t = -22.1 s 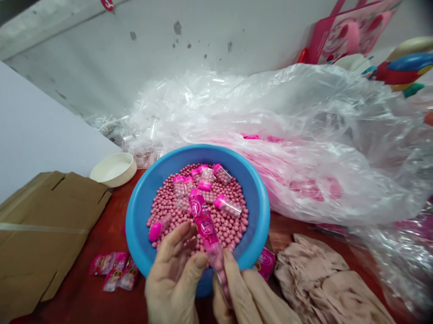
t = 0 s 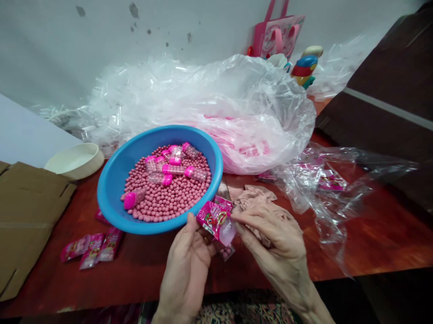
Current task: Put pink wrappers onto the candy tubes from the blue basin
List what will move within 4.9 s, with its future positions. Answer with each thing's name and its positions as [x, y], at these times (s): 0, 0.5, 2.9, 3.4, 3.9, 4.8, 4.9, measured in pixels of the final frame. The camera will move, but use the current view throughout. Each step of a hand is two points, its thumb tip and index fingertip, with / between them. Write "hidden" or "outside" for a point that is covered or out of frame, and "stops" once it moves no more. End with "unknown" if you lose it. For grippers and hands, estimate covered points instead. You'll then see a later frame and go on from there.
clear candy tube with pink cap: [225, 249] [225, 249] [225, 249] [225, 249] [225, 249] [236, 262] [237, 266]
pink printed wrapper sleeve: [216, 221] [230, 262] [222, 258] [219, 251] [220, 253] [200, 247] [203, 249]
left hand: [198, 211]/[211, 205] [230, 247]/[228, 243] [200, 234]/[205, 236] [205, 236]/[208, 230] [207, 239]/[209, 235] [193, 231]/[194, 233] [197, 233]/[197, 234]
right hand: [238, 224]/[228, 218] [246, 245]/[236, 240] unknown

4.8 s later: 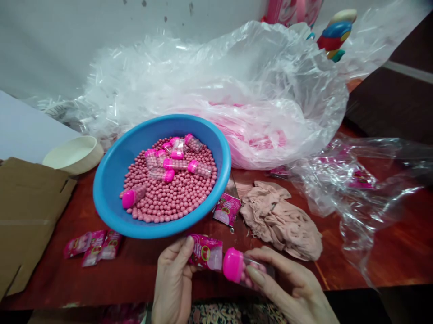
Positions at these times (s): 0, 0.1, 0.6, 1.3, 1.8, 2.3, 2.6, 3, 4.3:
clear candy tube with pink cap: [246, 270] [247, 275] [247, 277] [236, 267] [237, 261] [240, 258] [242, 261] [241, 258] [246, 262]
pink printed wrapper sleeve: [205, 253] [209, 256] [217, 258] [218, 239] [224, 236] [227, 237] [224, 235] [222, 235] [238, 245]
left hand: [197, 234]/[199, 237] [202, 237]/[202, 238] [213, 238]/[212, 240] [229, 247]/[209, 216] [223, 245]/[225, 241] [237, 256]/[237, 248] [227, 245]/[233, 243] [230, 250]/[238, 254] [245, 259]/[250, 258]
right hand: [249, 270]/[244, 259] [251, 276]/[245, 260] [248, 275]/[243, 266] [252, 280]/[242, 253] [248, 271]/[248, 249] [246, 265]/[245, 247] [237, 265]/[242, 248] [237, 257]/[240, 252] [234, 272]/[228, 284]

